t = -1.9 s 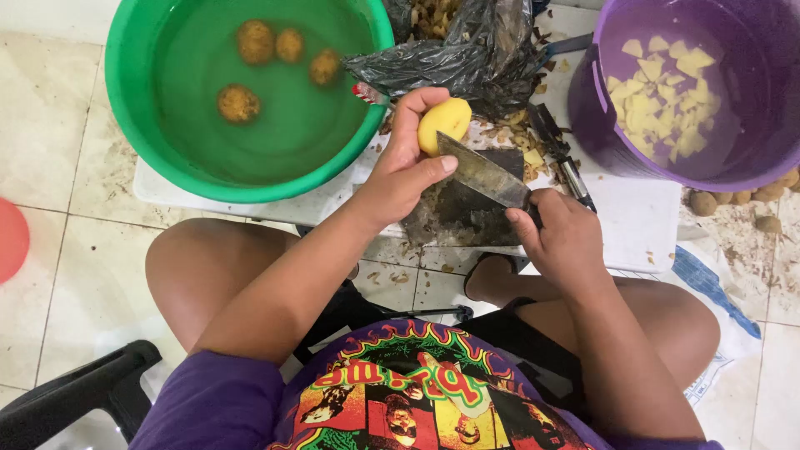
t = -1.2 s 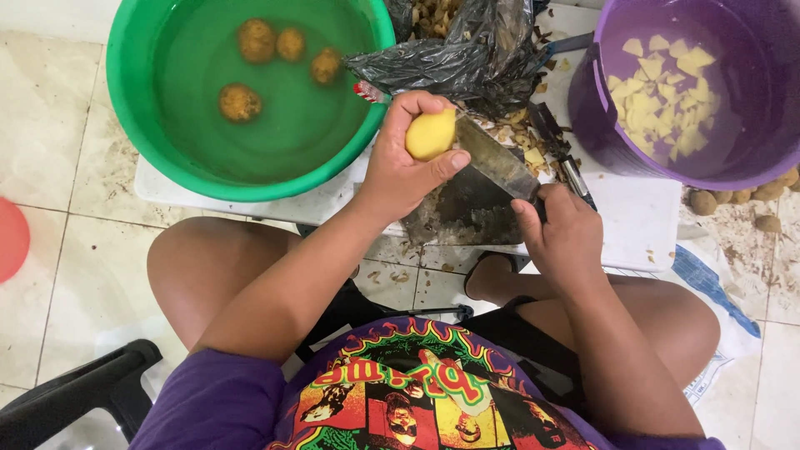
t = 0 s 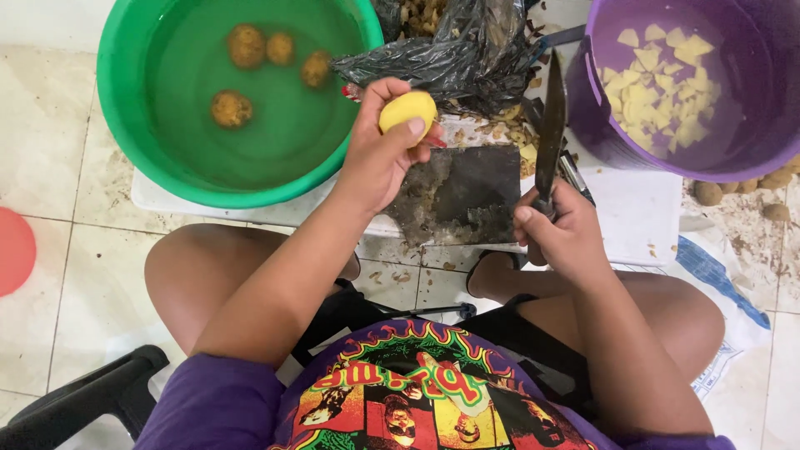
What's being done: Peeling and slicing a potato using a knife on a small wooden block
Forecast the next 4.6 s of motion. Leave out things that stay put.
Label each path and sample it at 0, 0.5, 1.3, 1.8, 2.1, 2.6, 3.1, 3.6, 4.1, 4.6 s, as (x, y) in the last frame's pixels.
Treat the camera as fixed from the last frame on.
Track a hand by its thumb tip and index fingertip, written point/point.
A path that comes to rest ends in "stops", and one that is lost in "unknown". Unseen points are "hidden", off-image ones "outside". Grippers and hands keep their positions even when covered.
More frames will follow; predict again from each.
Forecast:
large kitchen knife: (549, 150) (491, 178) (493, 172) (503, 161) (486, 171) (485, 177) (481, 184) (482, 188) (485, 187) (488, 181)
peeled yellow potato: (408, 115) (427, 127) (412, 120) (403, 111) (408, 116) (418, 124) (417, 130) (415, 135) (413, 138) (406, 136)
left hand: (424, 125)/(408, 95) (423, 122)/(428, 101) (418, 115)/(419, 86) (411, 127)/(399, 76) (402, 117)/(408, 86) (411, 143)/(429, 93) (435, 159)/(437, 94) (440, 173)/(437, 111) (440, 170)/(437, 119) (437, 160)/(427, 121)
right hand: (519, 207)/(525, 214) (507, 218)/(514, 227) (513, 207)/(515, 228) (509, 203)/(533, 191) (508, 209)/(520, 191) (510, 214)/(523, 219) (505, 217)/(520, 218) (506, 218)/(524, 222) (507, 219)/(529, 215) (504, 212)/(533, 207)

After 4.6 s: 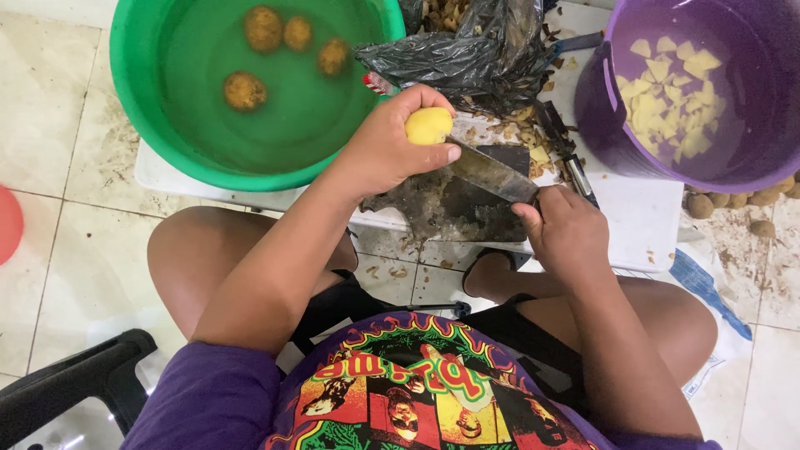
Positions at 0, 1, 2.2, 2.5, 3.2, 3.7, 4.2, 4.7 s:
large kitchen knife: (500, 177) (517, 156) (494, 176) (495, 180) (495, 183) (511, 166) (511, 158) (508, 160)
peeled yellow potato: (428, 126) (440, 116) (438, 130) (440, 136) (449, 144) (442, 140) (416, 109) (409, 102)
left hand: (458, 152)/(450, 113) (450, 143)/(447, 83) (462, 163)/(463, 108) (462, 182)/(463, 111) (465, 193)/(474, 126) (480, 180)/(458, 127) (461, 121)/(424, 79) (445, 104)/(414, 67)
right hand: (515, 209)/(543, 206) (525, 200)/(554, 213) (524, 211)/(539, 207) (524, 212)/(542, 197) (524, 215)/(542, 200) (528, 204)/(555, 191) (529, 190)/(561, 197) (527, 193)/(560, 195)

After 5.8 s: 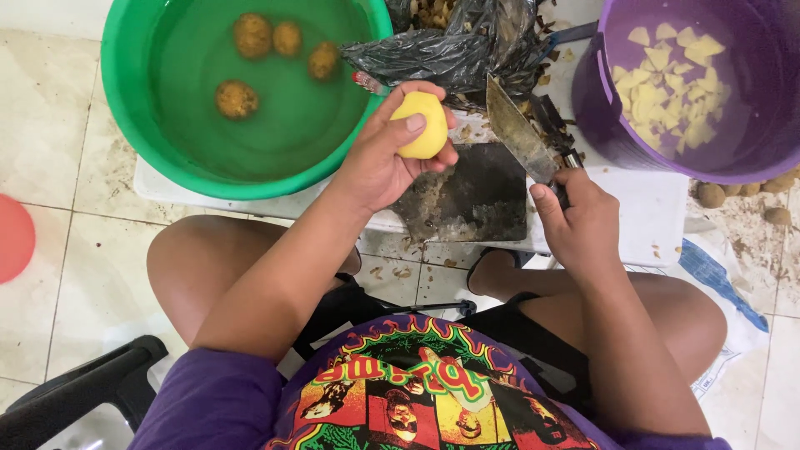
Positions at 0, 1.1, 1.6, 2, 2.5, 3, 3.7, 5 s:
large kitchen knife: (525, 140) (529, 138) (525, 138) (525, 135) (521, 139) (514, 146) (498, 157) (516, 155)
peeled yellow potato: (420, 125) (358, 70) (300, 86) (295, 79) (293, 47) (288, 49) (412, 94) (485, 191)
left hand: (425, 119)/(439, 98) (367, 82)/(371, 49) (309, 98)/(303, 77) (268, 24)/(311, 53) (281, 34)/outside (242, 13)/(294, 10) (421, 113)/(388, 79) (486, 229)/(492, 170)
right hand: (538, 187)/(555, 185) (543, 188)/(556, 191) (540, 186)/(553, 187) (540, 184)/(553, 185) (537, 187)/(551, 188) (531, 193)/(546, 188) (512, 212)/(498, 224) (488, 208)/(525, 210)

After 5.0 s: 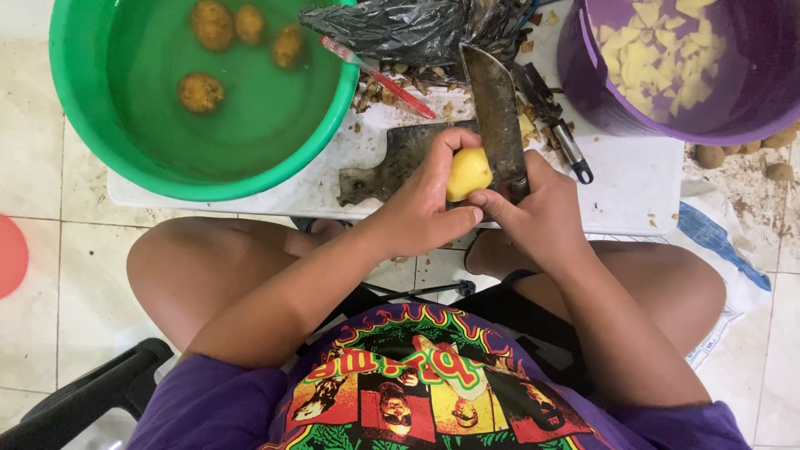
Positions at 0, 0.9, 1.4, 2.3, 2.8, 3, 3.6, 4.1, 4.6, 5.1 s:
large kitchen knife: (500, 131) (494, 134) (557, 119) (514, 186) (565, 117) (537, 124) (525, 134) (476, 197) (462, 198) (462, 196)
peeled yellow potato: (468, 172) (469, 179) (469, 163) (400, 113) (407, 129) (419, 137) (452, 172) (446, 180) stops
left hand: (472, 213)/(474, 150) (474, 220)/(473, 146) (462, 198)/(464, 123) (410, 139)/(398, 76) (390, 130)/(428, 98) (416, 151)/(430, 104) (445, 204)/(461, 155) (440, 207)/(439, 180) (442, 200)/(443, 182) (441, 201)/(444, 184)
right hand: (474, 189)/(513, 189) (493, 174)/(501, 205) (582, 126)/(531, 171) (562, 216)/(556, 204) (588, 166)/(594, 163) (562, 179)/(565, 177) (542, 200)/(550, 171) (487, 268)/(497, 235) (470, 266)/(484, 237) (472, 266)/(486, 243)

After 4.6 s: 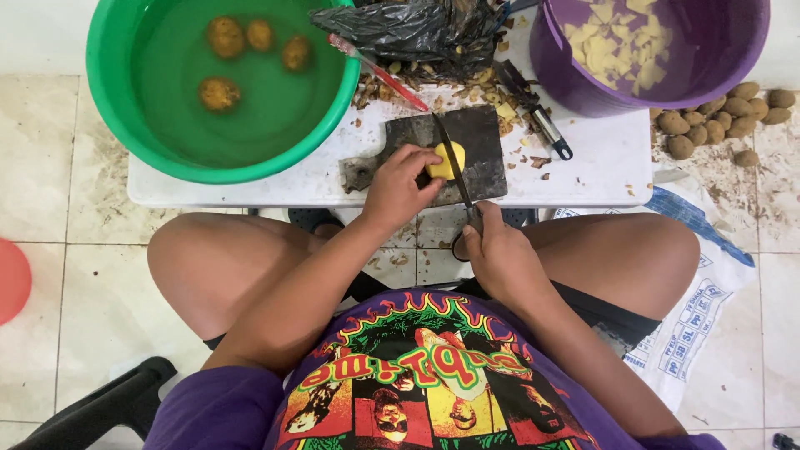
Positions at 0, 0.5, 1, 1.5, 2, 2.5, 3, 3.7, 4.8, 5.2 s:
large kitchen knife: (456, 172) (456, 169) (452, 182) (456, 183) (458, 190) (484, 213) (512, 170) (501, 166) (520, 152) (528, 146)
peeled yellow potato: (445, 160) (446, 160) (445, 158) (444, 162) (431, 154) (428, 159) (426, 158) (424, 156) stops
peeled potato half: hidden hidden hidden (454, 151) (454, 151) (454, 151) (457, 148) (271, 96) (454, 114) (477, 141)
left hand: (439, 179)/(438, 161) (438, 179)/(439, 162) (439, 176)/(437, 161) (438, 181)/(434, 151) (441, 173)/(432, 139) (434, 179)/(433, 146) (464, 169)/(462, 127) (265, 108)/(269, 104) (448, 131)/(465, 99) (478, 159)/(485, 131)
right hand: (468, 232)/(479, 209) (470, 230)/(481, 213) (461, 232)/(474, 220) (467, 231)/(477, 220) (466, 249)/(482, 241) (502, 268)/(509, 254) (527, 238)/(535, 220) (528, 245)/(528, 220) (531, 229)/(553, 197) (530, 225)/(553, 199)

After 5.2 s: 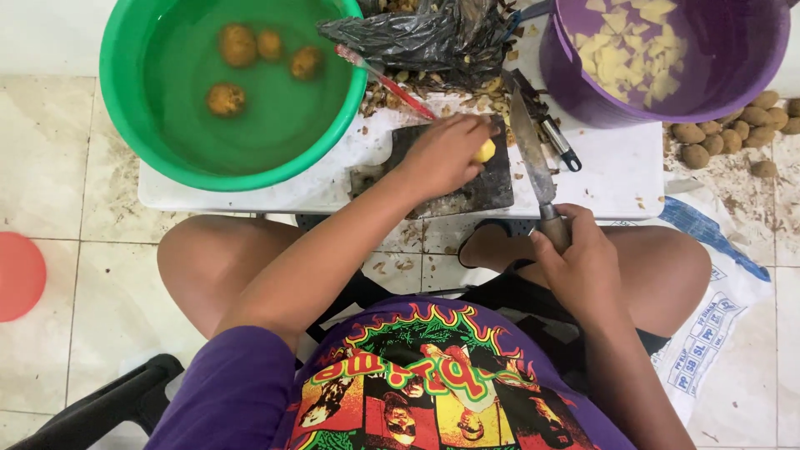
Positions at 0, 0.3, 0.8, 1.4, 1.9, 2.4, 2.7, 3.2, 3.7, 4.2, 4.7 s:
large kitchen knife: (534, 156) (522, 167) (477, 176) (464, 189) (463, 192) (462, 191) (461, 191) (461, 190) (462, 198) (463, 197) (464, 190)
peeled yellow potato: (427, 162) (427, 158) (443, 170) (445, 168) (444, 168) (444, 167) (445, 166) (444, 166) (444, 165) (437, 168) (434, 164)
left hand: (483, 168)/(490, 139) (436, 174)/(418, 143) (444, 188)/(447, 160) (437, 184)/(438, 165) (440, 182)/(439, 166) (440, 182)/(438, 166) (439, 182)/(441, 169) (439, 181)/(443, 159) (448, 190)/(446, 164) (441, 178)/(440, 158) (429, 174)/(435, 157)
right hand: (535, 236)/(559, 210) (524, 236)/(545, 211) (492, 240)/(494, 218) (480, 249)/(490, 229) (480, 248)/(491, 230) stops

